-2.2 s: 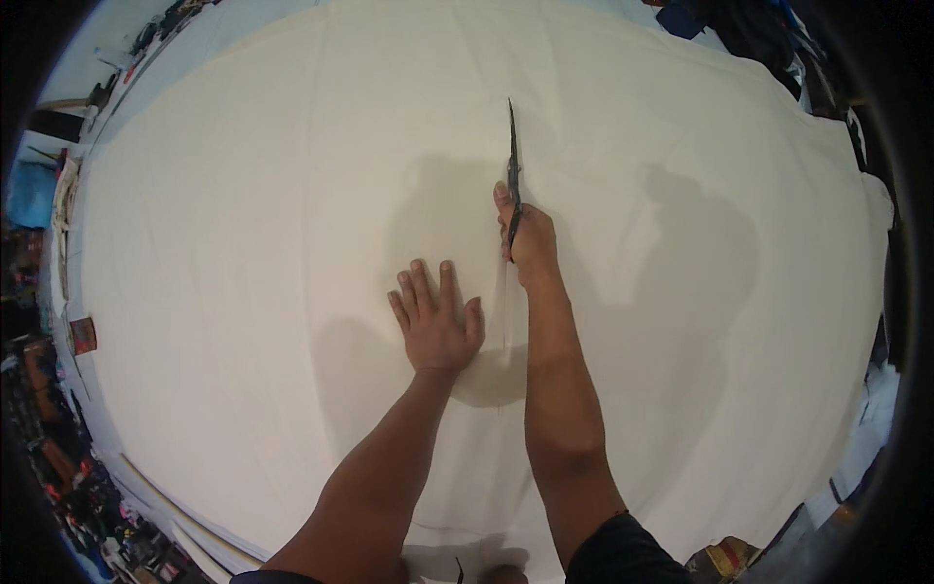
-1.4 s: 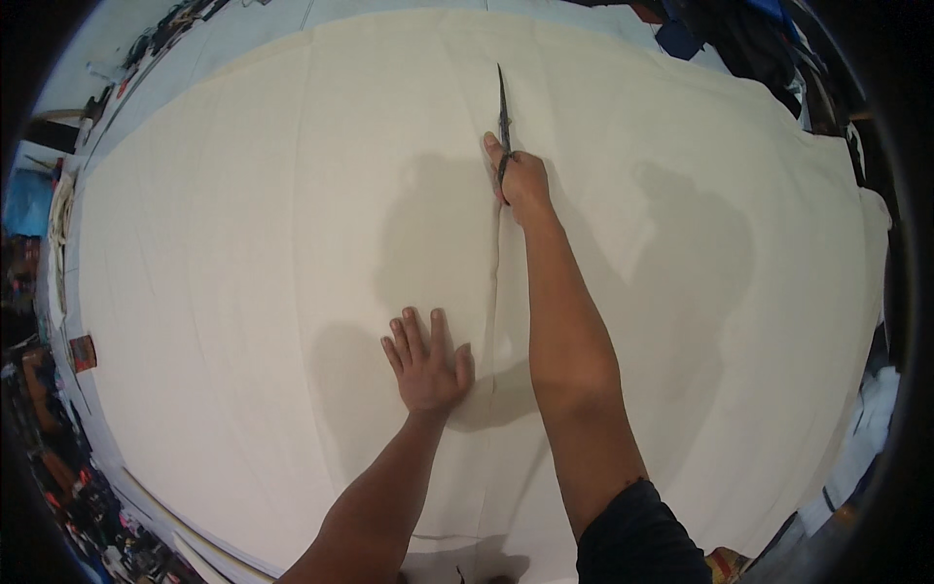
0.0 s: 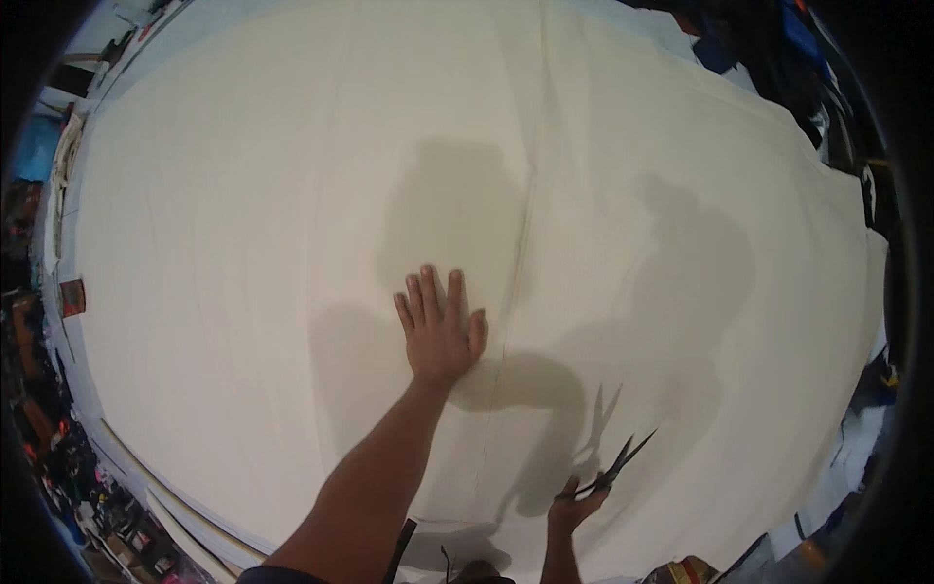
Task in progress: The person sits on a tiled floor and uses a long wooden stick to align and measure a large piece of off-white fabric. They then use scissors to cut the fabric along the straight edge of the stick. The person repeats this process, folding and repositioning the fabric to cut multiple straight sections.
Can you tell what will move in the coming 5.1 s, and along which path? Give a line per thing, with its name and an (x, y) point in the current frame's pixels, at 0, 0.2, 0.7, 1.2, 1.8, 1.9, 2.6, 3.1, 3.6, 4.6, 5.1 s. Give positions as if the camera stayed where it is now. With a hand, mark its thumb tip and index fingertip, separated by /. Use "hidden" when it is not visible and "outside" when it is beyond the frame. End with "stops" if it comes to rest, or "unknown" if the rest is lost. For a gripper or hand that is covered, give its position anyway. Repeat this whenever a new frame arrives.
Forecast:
black tailor's scissors: (613, 470) (576, 486) (585, 477) (556, 583) (560, 581) outside outside stops
off-white fabric stack with even edges: (285, 248) (285, 248) (285, 248) (285, 248) (285, 248) (285, 248) (285, 248) (285, 248) (309, 516) (300, 553) (295, 532)
off-white fabric stack with uneven edges: (693, 277) (693, 277) (693, 277) (693, 277) (693, 277) (693, 277) outside outside stops
left hand: (476, 313)/(452, 273) (478, 303)/(455, 263) (371, 448)/(362, 427) (258, 564)/(257, 563) (305, 533)/(285, 518) (328, 539)/(309, 524) (357, 539)/(339, 528) (381, 553)/(381, 546) (402, 561)/(407, 556) (415, 566)/(413, 555) (411, 559)/(408, 549)
right hand: (574, 470)/(601, 469) (553, 490)/(578, 493) (555, 476)/(588, 478) (530, 575)/(539, 574) outside outside (417, 566)/(429, 558) (490, 563)/(506, 559) (436, 557)/(457, 552) (401, 576)/(414, 571) (414, 560)/(422, 555)

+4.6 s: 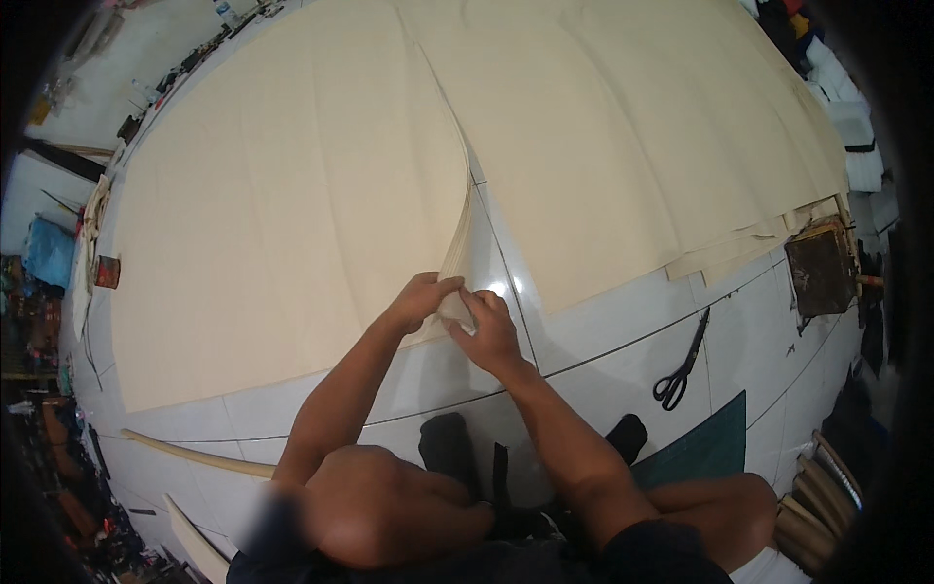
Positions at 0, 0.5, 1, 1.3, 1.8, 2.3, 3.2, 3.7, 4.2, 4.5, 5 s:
right hand: (456, 322)/(468, 293) (468, 299)/(481, 305) (501, 292)/(516, 301) (471, 301)/(498, 295) (490, 293)/(495, 305) (461, 302)/(482, 301) (498, 286)/(518, 287) (480, 293)/(490, 306) (497, 293)/(517, 291) (467, 300)/(483, 309) (504, 286)/(517, 291)

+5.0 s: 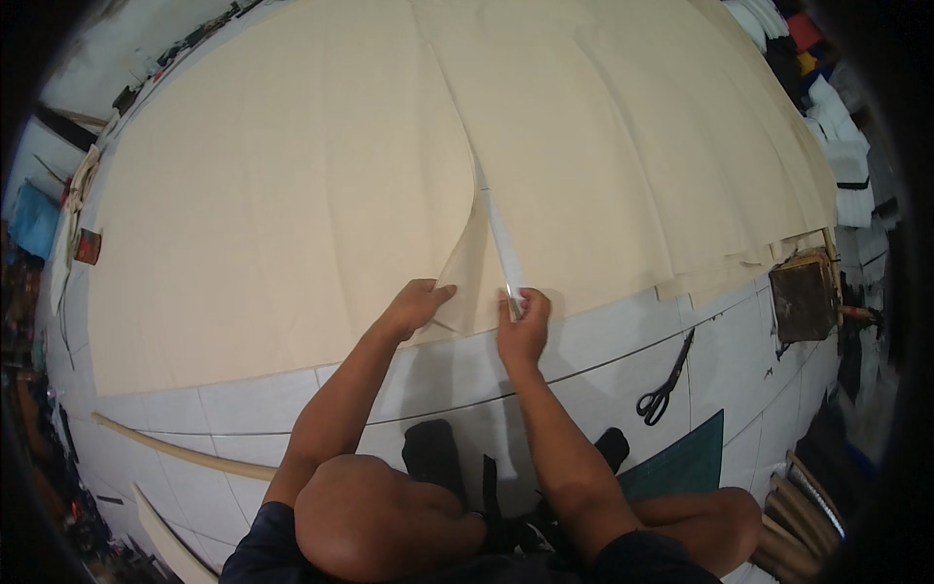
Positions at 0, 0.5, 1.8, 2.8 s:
right hand: (500, 294)/(512, 300) (476, 303)/(484, 320) (501, 302)/(520, 305) (499, 296)/(519, 300)

